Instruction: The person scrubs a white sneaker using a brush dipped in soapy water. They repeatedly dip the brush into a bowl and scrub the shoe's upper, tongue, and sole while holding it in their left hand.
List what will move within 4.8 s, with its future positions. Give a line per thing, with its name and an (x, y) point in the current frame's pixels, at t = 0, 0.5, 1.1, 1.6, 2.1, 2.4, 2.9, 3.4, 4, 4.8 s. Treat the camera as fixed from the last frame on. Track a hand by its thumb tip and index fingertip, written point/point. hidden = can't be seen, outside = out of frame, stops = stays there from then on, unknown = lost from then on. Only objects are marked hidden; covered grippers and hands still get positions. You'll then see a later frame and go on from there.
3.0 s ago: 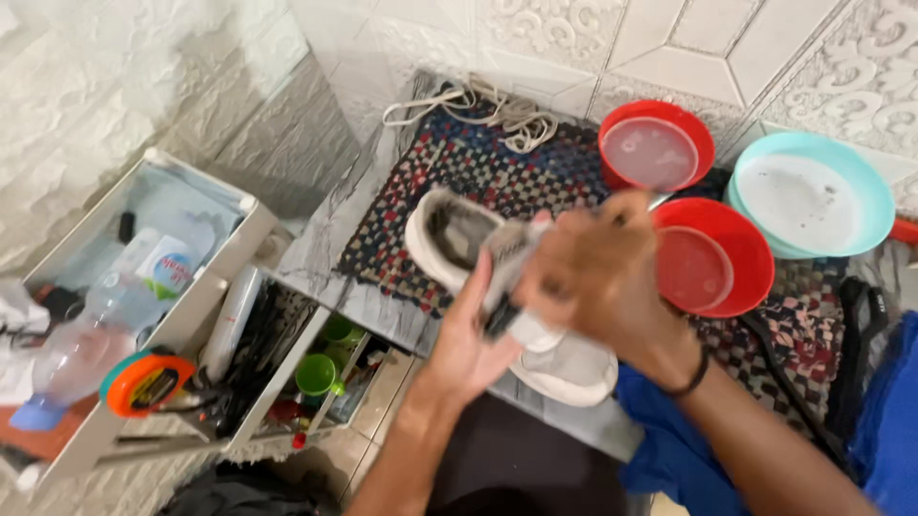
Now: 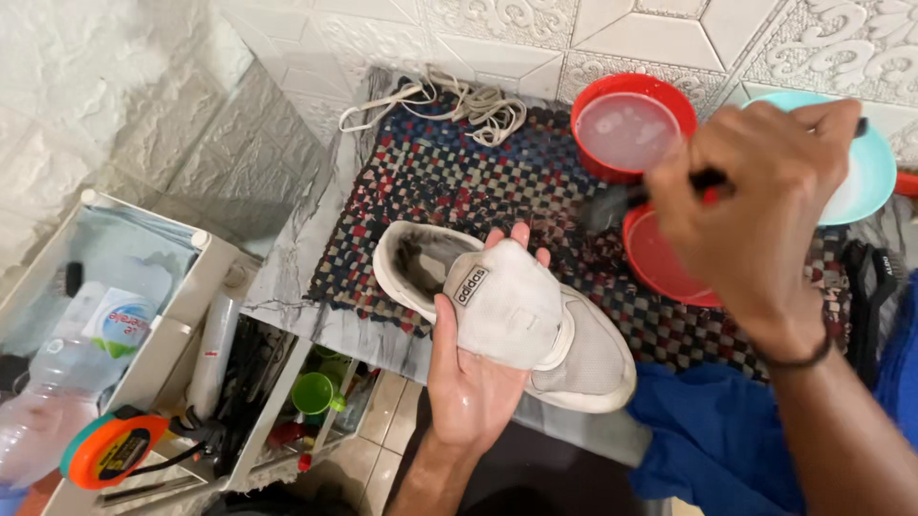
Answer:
white Adidas sneaker: (505, 315) (505, 305) (506, 314) (517, 317) (526, 318) (525, 312) stops
small black scrubbing brush: (710, 178) (625, 203) (598, 228) (882, 151) (864, 164) (912, 135) (744, 120) (711, 121) (748, 118) (751, 219)
left hand: (441, 304)/(501, 242) (453, 298)/(522, 256) (453, 301)/(523, 254) (555, 330)/(506, 250) (544, 313)/(512, 243) (542, 314)/(514, 247) (541, 318)/(517, 252) (539, 321)/(517, 258) (534, 320)/(513, 254) (519, 312)/(506, 251)
right hand: (671, 171)/(671, 215) (576, 209)/(589, 254) (566, 249)/(573, 273) (896, 167)/(873, 161) (882, 174)/(857, 174) outside/(913, 147) (717, 136)/(718, 122) (696, 139)/(699, 117) (741, 115)/(747, 102) (752, 242)/(727, 234)

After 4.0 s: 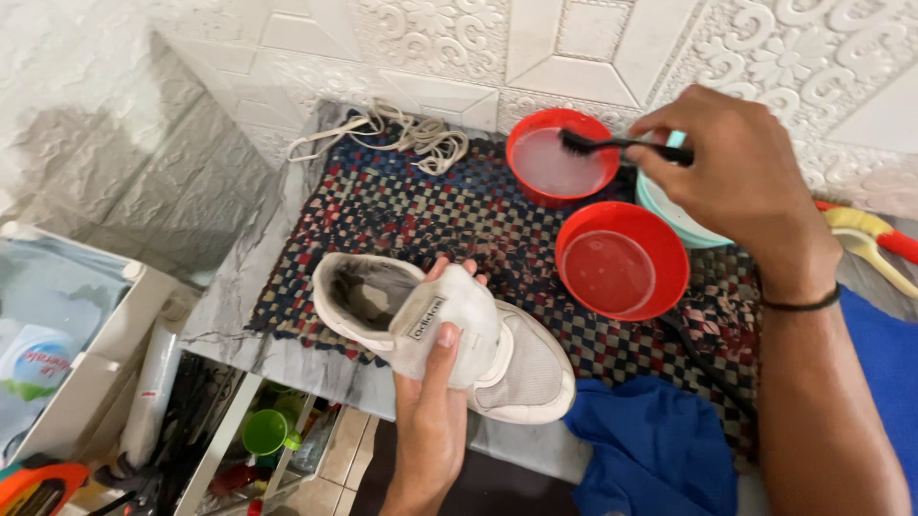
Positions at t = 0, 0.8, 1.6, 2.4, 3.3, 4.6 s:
white Adidas sneaker: (443, 335) (442, 331) (431, 334) (421, 332) (434, 333) (433, 327)
small black scrubbing brush: (643, 146) (658, 236) (684, 223) (478, 269) (491, 290) (531, 233)
left hand: (450, 336)/(437, 274) (438, 329)/(431, 272) (448, 325)/(443, 267) (453, 327)/(446, 307) (468, 350)/(458, 324) (457, 337)/(458, 299)
right hand: (636, 144)/(641, 132) (659, 257)/(640, 251) (702, 223)/(683, 223) (443, 241)/(481, 283) (460, 288)/(488, 293) (489, 251)/(502, 283)

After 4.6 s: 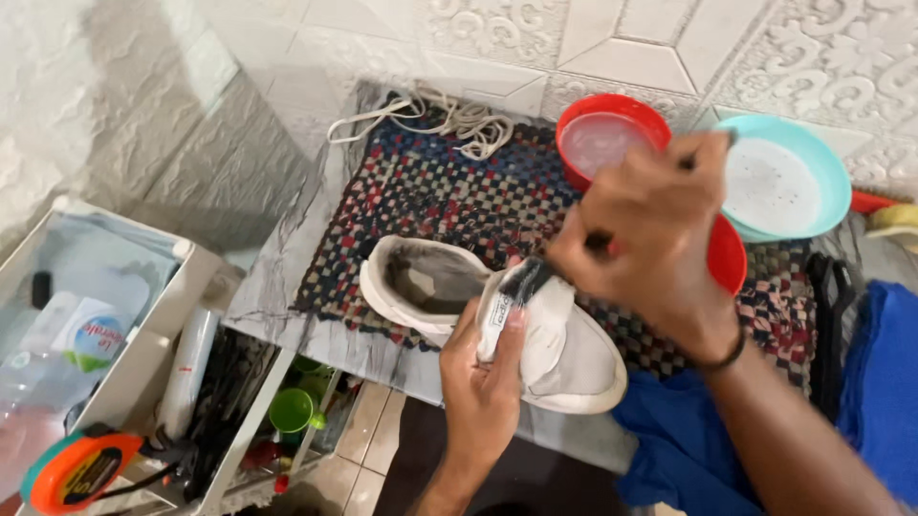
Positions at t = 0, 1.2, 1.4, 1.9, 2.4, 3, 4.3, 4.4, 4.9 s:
white Adidas sneaker: (493, 322) (489, 328) (489, 331) (490, 332) (484, 324) (481, 324) (523, 334) stops
small black scrubbing brush: (610, 229) (659, 223) (609, 273) (591, 282) (610, 235) (561, 307) (825, 184) (843, 157) (719, 134)
left hand: (520, 333)/(517, 294) (523, 326)/(515, 279) (517, 339)/(514, 279) (527, 326)/(527, 289) (521, 331)/(524, 289) (517, 324)/(519, 286) (572, 366)/(547, 311) (570, 363)/(547, 305) (562, 358)/(537, 307)
right hand: (565, 248)/(576, 280) (640, 201)/(652, 246) (586, 251)/(626, 302) (551, 267)/(590, 310) (547, 288)/(596, 277) (621, 224)/(621, 232) (827, 188)/(816, 191) (853, 186)/(832, 180) (715, 150)/(713, 138)

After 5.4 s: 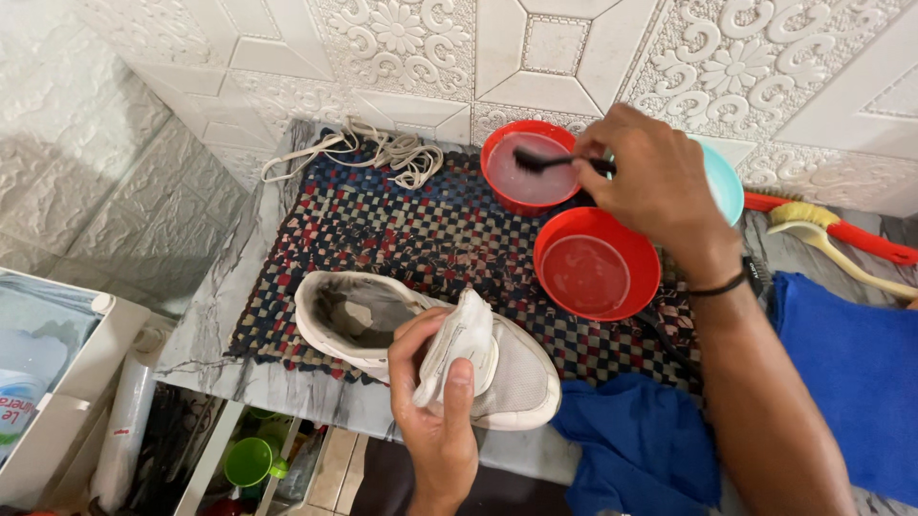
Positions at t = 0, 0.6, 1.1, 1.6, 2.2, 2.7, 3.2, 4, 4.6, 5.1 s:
white Adidas sneaker: (427, 348) (430, 348) (425, 349) (406, 353) (398, 351) (398, 345) (398, 343) (410, 349) stops
small black scrubbing brush: (588, 161) (624, 239) (653, 238) (660, 206) (487, 309) (492, 306) (521, 284) (517, 299) (546, 251) (597, 218)
left hand: (461, 372)/(448, 331) (446, 372)/(433, 346) (442, 366)/(438, 339) (446, 360)/(443, 332) (475, 339)/(464, 334) (471, 343)/(455, 315) (462, 347)/(456, 321) (470, 350)/(463, 337) (472, 349)/(471, 334) (478, 351)/(481, 342)
right hand: (582, 171)/(585, 162) (634, 250)/(627, 250) (661, 251)/(653, 248) (688, 213)/(655, 212) (464, 281)/(491, 325) (476, 270)/(505, 328) (507, 284)/(538, 315) (487, 285)/(519, 316) (495, 288)/(519, 299) (544, 217)/(557, 256)

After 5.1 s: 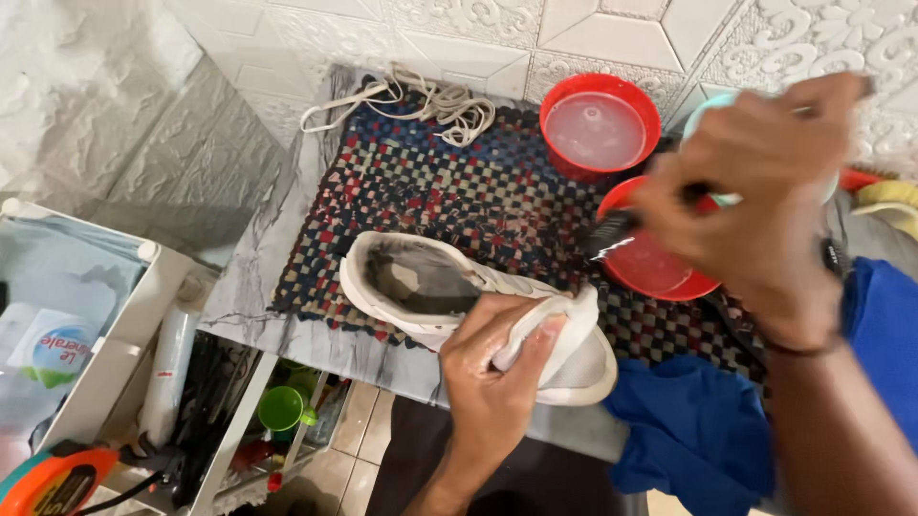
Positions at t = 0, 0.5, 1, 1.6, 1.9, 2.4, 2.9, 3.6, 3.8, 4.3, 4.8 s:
white Adidas sneaker: (478, 315) (476, 316) (476, 305) (480, 318) (477, 314) (477, 314) (480, 314) (485, 312) (493, 310) (505, 318) (499, 319)
small black scrubbing brush: (710, 181) (642, 244) (618, 245) (698, 166) (730, 177) (626, 224) (620, 232) (857, 79) (838, 134) (841, 156) (711, 108)
left hand: (550, 324)/(550, 314) (577, 351)/(588, 342) (577, 338)/(575, 346) (570, 339)/(575, 329) (590, 352)/(600, 306) (557, 322)/(558, 319) (555, 324)/(548, 332) (559, 328)/(564, 305) (583, 343)/(575, 286) (581, 339)/(571, 293) (576, 337)/(570, 301)
right hand: (640, 176)/(653, 223) (619, 212)/(652, 277) (596, 223)/(617, 277) (671, 155)/(675, 201) (668, 146)/(722, 211) (574, 257)/(575, 280) (570, 235)/(598, 281) (863, 87)/(829, 96) (835, 151)/(827, 141) (860, 172)/(837, 160) (718, 130)/(713, 110)

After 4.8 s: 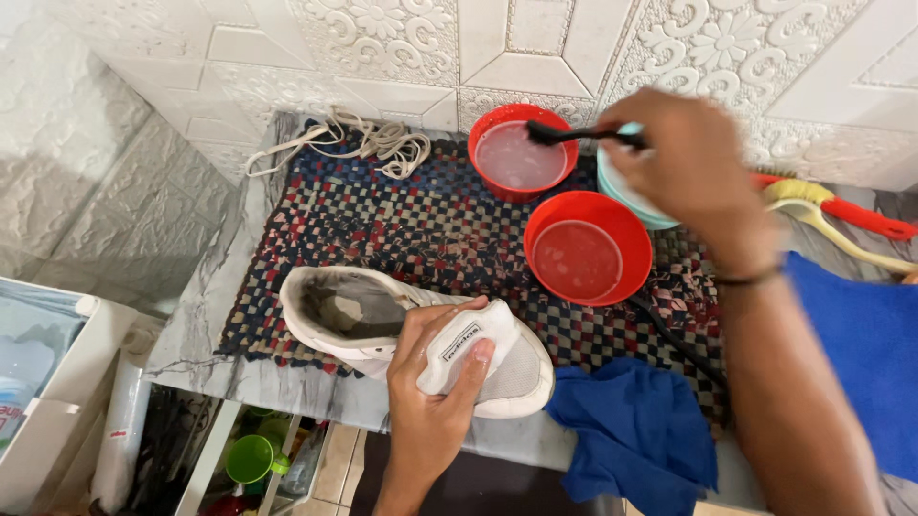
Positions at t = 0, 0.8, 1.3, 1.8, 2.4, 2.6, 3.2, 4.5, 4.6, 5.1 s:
white Adidas sneaker: (417, 340) (411, 343) (410, 344) (407, 343) (397, 337) (377, 350) (362, 348) (378, 340) (382, 344) (391, 345)
small black scrubbing brush: (602, 135) (611, 158) (621, 243) (636, 219) (628, 224) (632, 217) (554, 238) (479, 315) (516, 269) (532, 242)
left hand: (487, 350)/(485, 316) (443, 342)/(457, 330) (422, 338)/(446, 311) (401, 326)/(436, 308) (411, 315)/(419, 299) (380, 320)/(387, 302) (404, 344)/(414, 333) (409, 352)/(427, 344) (410, 354)/(424, 343) (413, 359)/(425, 343)
right hand: (611, 153)/(605, 137) (625, 173)/(611, 154) (645, 251)/(622, 245) (654, 227)/(638, 221) (646, 231)/(627, 220) (642, 226)/(625, 212) (552, 221)/(557, 245) (446, 308)/(497, 337) (490, 280)/(539, 275) (505, 251)/(539, 290)

